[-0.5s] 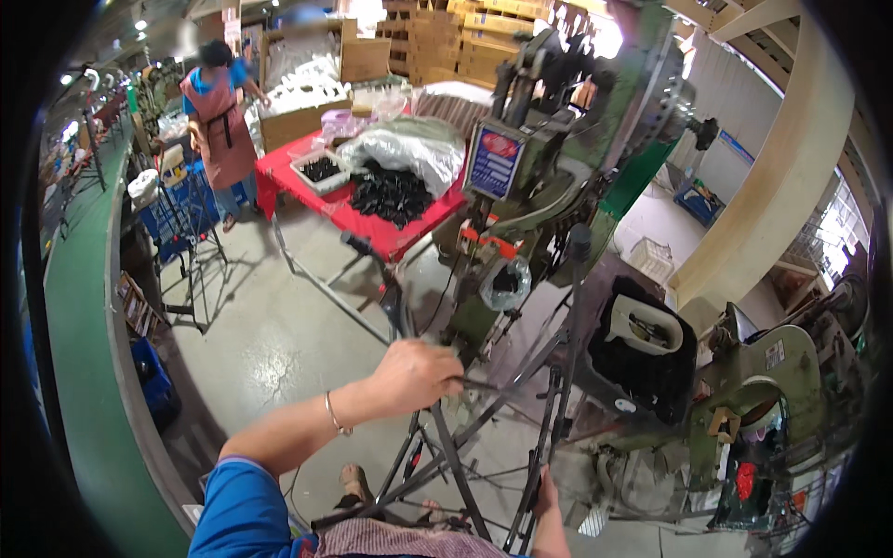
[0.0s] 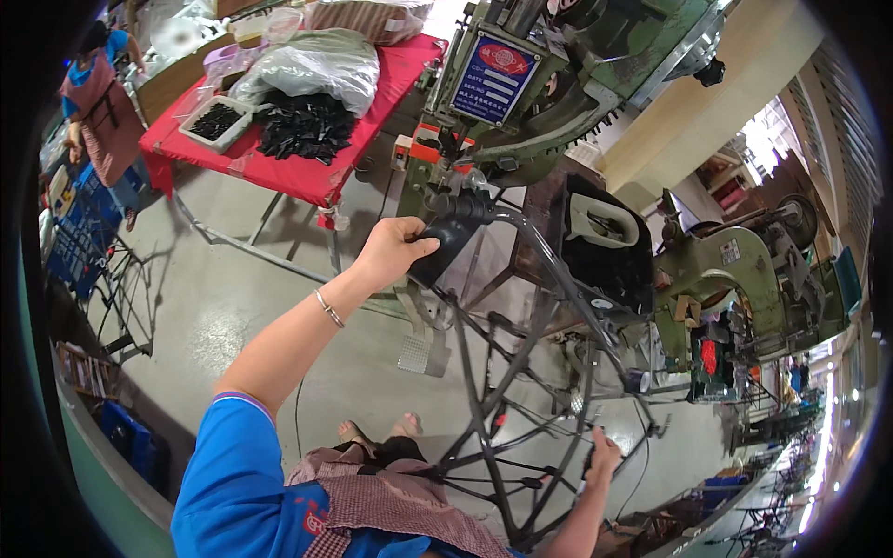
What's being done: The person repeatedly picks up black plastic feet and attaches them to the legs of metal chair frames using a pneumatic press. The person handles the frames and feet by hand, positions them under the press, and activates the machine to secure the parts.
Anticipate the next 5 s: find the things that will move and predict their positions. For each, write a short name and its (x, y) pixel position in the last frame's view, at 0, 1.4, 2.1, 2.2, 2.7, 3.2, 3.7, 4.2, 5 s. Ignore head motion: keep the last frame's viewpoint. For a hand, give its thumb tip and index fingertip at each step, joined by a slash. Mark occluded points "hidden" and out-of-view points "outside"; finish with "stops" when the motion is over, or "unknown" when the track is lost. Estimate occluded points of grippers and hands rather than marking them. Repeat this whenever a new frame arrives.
black tubular metal frame: (523, 377) (532, 338) (519, 337) (519, 335) (521, 337) (511, 391) (501, 433) (537, 438) (209, 321)
left hand: (441, 243)/(433, 242) (396, 182)/(395, 170) (388, 187)/(397, 171) (388, 187)/(397, 171) (389, 181)/(399, 163) (355, 234)/(353, 220) (429, 312)/(433, 304) (761, 449)/(731, 464) (84, 298)/(100, 306)
right hand: (600, 431)/(596, 441) (584, 408)/(584, 423) (571, 405)/(572, 427) (571, 404)/(574, 426) (574, 403)/(573, 423) (535, 409)/(537, 424) (480, 461)/(481, 471) (393, 503)/(404, 504) (271, 477)/(272, 466)

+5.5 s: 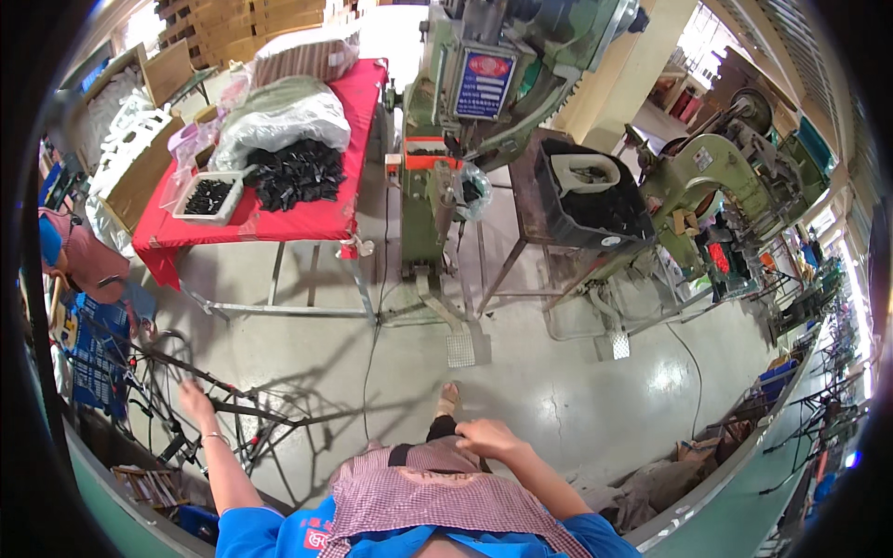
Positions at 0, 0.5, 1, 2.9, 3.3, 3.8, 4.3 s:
black tubular metal frame: (223, 407) (195, 352) (195, 352) (195, 352) (195, 352) (195, 352) hidden
small black plastic foot: hidden hidden hidden (348, 206) (450, 191) hidden hidden
left hand: (192, 371)/(198, 375) (330, 356)/(329, 356) (349, 342)/(346, 341) (350, 199)/(348, 197) (454, 186)/(452, 187) (430, 230)/(431, 236) (596, 237)/(594, 239)
right hand: (461, 444)/(464, 435) (502, 245)/(503, 238) (469, 182)/(469, 173) (481, 200)/(480, 201) (480, 227)/(480, 228) (536, 266)/(535, 267) (606, 325)/(605, 327)

